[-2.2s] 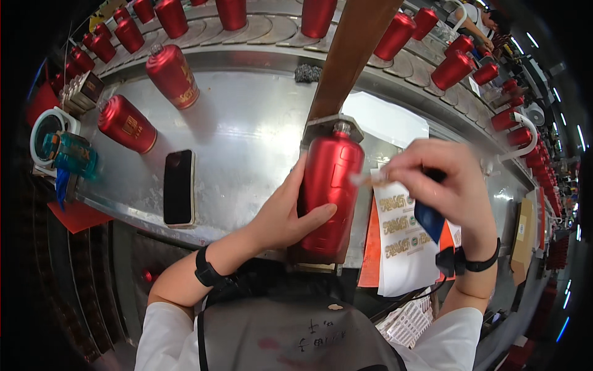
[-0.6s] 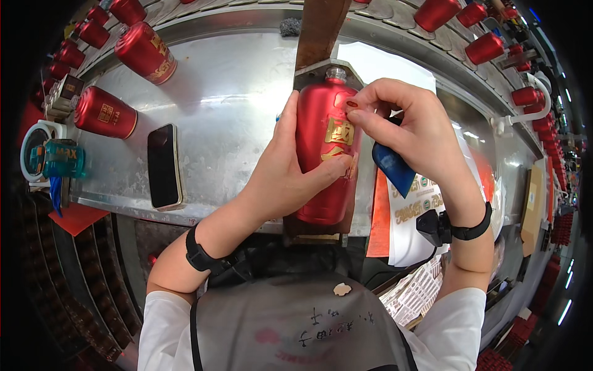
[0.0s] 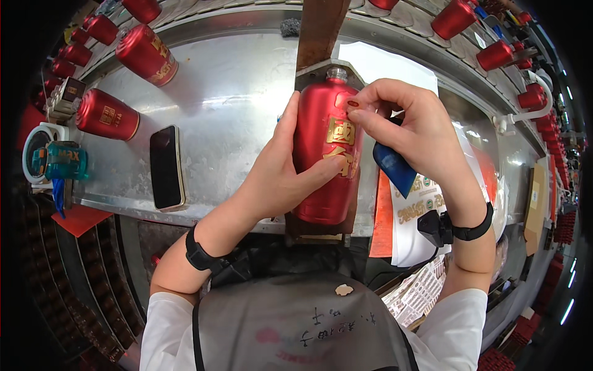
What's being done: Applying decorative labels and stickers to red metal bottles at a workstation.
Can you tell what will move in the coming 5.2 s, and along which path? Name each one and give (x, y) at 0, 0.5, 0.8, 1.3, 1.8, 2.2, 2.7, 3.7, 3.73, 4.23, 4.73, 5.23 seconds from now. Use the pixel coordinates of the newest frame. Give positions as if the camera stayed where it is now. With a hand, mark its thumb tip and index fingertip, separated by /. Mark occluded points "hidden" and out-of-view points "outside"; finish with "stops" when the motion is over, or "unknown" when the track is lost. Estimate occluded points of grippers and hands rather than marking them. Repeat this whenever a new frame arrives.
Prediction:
blue plastic squeegee: (395, 167) (392, 164) (391, 162) (389, 166) (380, 156) (387, 156) (372, 169) (379, 146) (379, 147) (369, 153) stops
gold Chinese-character label: (341, 141) (341, 140) (340, 137) (342, 151) (339, 141) (337, 138) (332, 142) stops
left hand: (341, 162)/(300, 99) (339, 161)/(298, 102) (337, 161)/(298, 99) (341, 139)/(302, 93) (336, 127)/(306, 87) (335, 121)/(315, 91) (340, 104)/(325, 91) (313, 81)/(327, 86) (312, 82)/(327, 86) (331, 94)/(326, 90) (333, 97)/(329, 92) (331, 102)/(323, 91)
right hand: (357, 117)/(361, 111) (356, 116)/(359, 111) (353, 114)/(358, 112) (353, 122)/(360, 114) (349, 111)/(361, 111) (364, 106)/(369, 93) (344, 126)/(353, 98) (363, 93)/(347, 92) (365, 93)/(348, 93) (343, 97)/(337, 93) (353, 91)/(335, 92) (343, 100)/(334, 93)

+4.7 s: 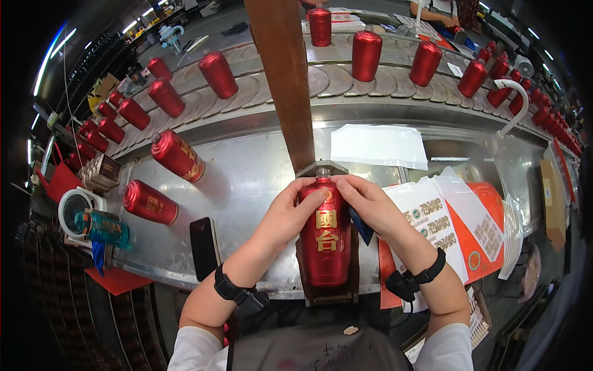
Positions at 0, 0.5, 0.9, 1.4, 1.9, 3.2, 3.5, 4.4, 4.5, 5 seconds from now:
red metal bottle: (325, 230) (325, 231) (326, 230) (327, 230) (324, 231) (324, 226) (324, 226) (317, 225) stops
blue plastic squeegee: (361, 226) (360, 228) (362, 230) (363, 227) (365, 227) (371, 260) (369, 264) (364, 258) (361, 260) (354, 262)
gold Chinese-character label: (326, 224) (326, 224) (327, 225) (327, 223) (326, 224) (328, 216) (327, 216) (317, 215) (314, 216) (311, 215)
right hand: (337, 182)/(327, 182) (331, 190)/(327, 183) (329, 195)/(328, 184) (331, 191)/(328, 183) (337, 190)/(333, 180) (338, 240)/(339, 199) (334, 242)/(338, 197) (332, 230)/(333, 201) (330, 225)/(328, 199) (328, 226)/(326, 200)

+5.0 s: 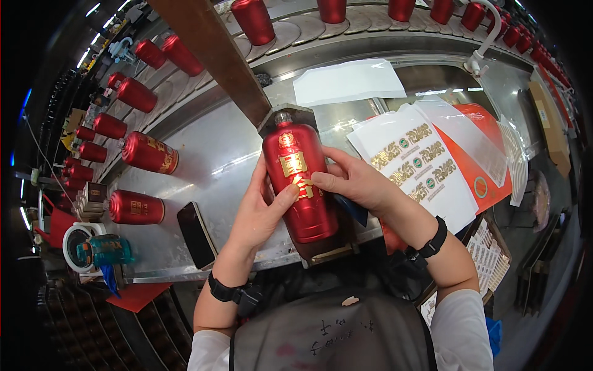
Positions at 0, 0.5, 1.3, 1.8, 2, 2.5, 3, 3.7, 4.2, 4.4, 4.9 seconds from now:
red metal bottle: (299, 180) (296, 181) (301, 183) (301, 183) (302, 182) (306, 184) (307, 186) (298, 181) (298, 181) (299, 176) (284, 195)
blue plastic squeegee: (353, 210) (350, 217) (355, 214) (355, 208) (355, 209) (354, 169) (301, 113) (308, 242) (334, 139) (317, 147) (276, 167)
gold Chinese-character label: (295, 169) (290, 170) (301, 169) (303, 167) (305, 169) (309, 168) (313, 171) (304, 171) (299, 169) (292, 170) (274, 191)
right hand: (314, 175)/(308, 151) (312, 181)/(307, 152) (310, 184)/(313, 152) (315, 182)/(314, 152) (315, 181)/(314, 149) (327, 127)/(321, 125) (293, 127)/(297, 114) (321, 231)/(302, 228) (332, 156)/(329, 136) (319, 254)/(308, 249) (282, 186)/(287, 170)

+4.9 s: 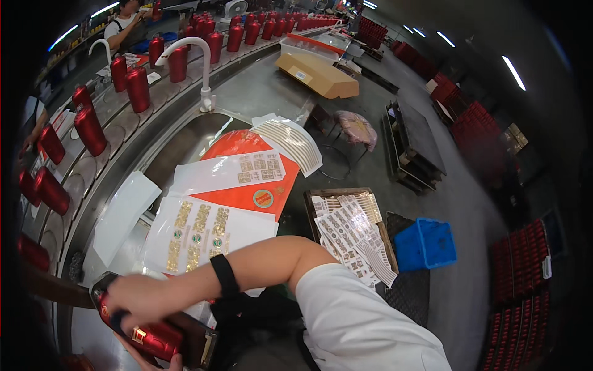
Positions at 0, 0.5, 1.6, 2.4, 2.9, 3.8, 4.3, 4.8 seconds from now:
red metal bottle: (146, 331) (130, 319) (139, 313) (145, 312) (148, 320) stops
blue plastic squeegee: (120, 320) hidden hidden (145, 335) (111, 290) (175, 354) (138, 334) (106, 269)
gold Chinese-character label: (139, 334) (120, 317) (138, 313) (133, 303) (140, 311) stops
left hand: (177, 351)/(122, 333) (174, 353)/(124, 335) (191, 347)/(121, 327) (189, 337)/(120, 324) (186, 343)/(123, 327) (190, 341)/(122, 328) unknown
right hand: (133, 329)/(127, 317) (156, 350)/(152, 346) (171, 351)/(158, 357) (149, 342)/(142, 335) (116, 305)/(110, 290) (183, 350)/(168, 356) (134, 332)/(125, 326) (112, 287)/(107, 273)

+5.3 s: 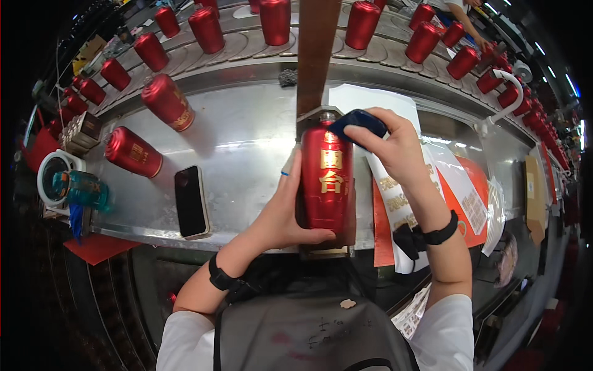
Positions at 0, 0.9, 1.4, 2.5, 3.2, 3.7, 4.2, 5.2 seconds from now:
blue plastic squeegee: (358, 124) (355, 117) (319, 189) (484, 264) (442, 230) (452, 225) hidden (380, 245)
gold Chinese-character label: (329, 172) (327, 168) (328, 164) stops
gold band sticker with green emblem: (421, 214) (421, 214) (421, 214) (421, 214) (417, 212) (428, 207) (362, 280) (332, 205)
right hand: (349, 137)/(351, 123) (342, 124)/(346, 119) (336, 201)/(329, 190) (496, 247)/(484, 251) (432, 207)/(444, 200) (448, 200)/(452, 200) (387, 291)/(399, 284) (376, 208)/(380, 206)

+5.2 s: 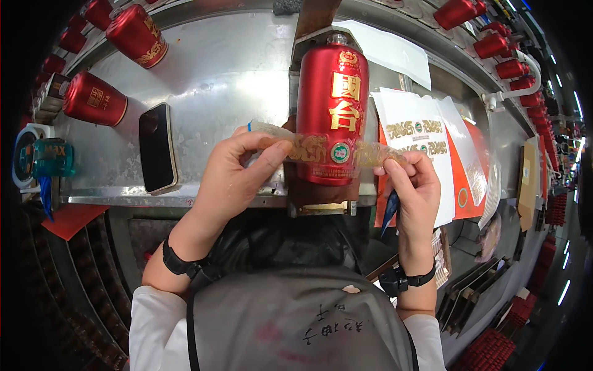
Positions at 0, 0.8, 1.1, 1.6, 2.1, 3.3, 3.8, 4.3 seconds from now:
blue plastic squeegee: (390, 209) (387, 203) (383, 202) (387, 196) (371, 198) (367, 207) (368, 207) (368, 201)
gold band sticker with green emblem: (340, 152) (342, 152) (341, 152) (340, 152) (336, 152) (332, 150) (329, 150) (327, 151)
left hand: (282, 150)/(286, 152) (287, 148)/(290, 148) (287, 147)/(291, 149) (307, 137)/(293, 103) (316, 137)/(307, 99) (311, 147)/(301, 100) (312, 144)/(305, 101) (314, 137)/(309, 103)
right hand: (391, 163)/(395, 160) (384, 158)/(386, 156) (381, 158)/(382, 153) (380, 149)/(378, 120) (352, 153)/(361, 113) (344, 168)/(355, 116) (345, 170)/(357, 119) (347, 157)/(355, 119)

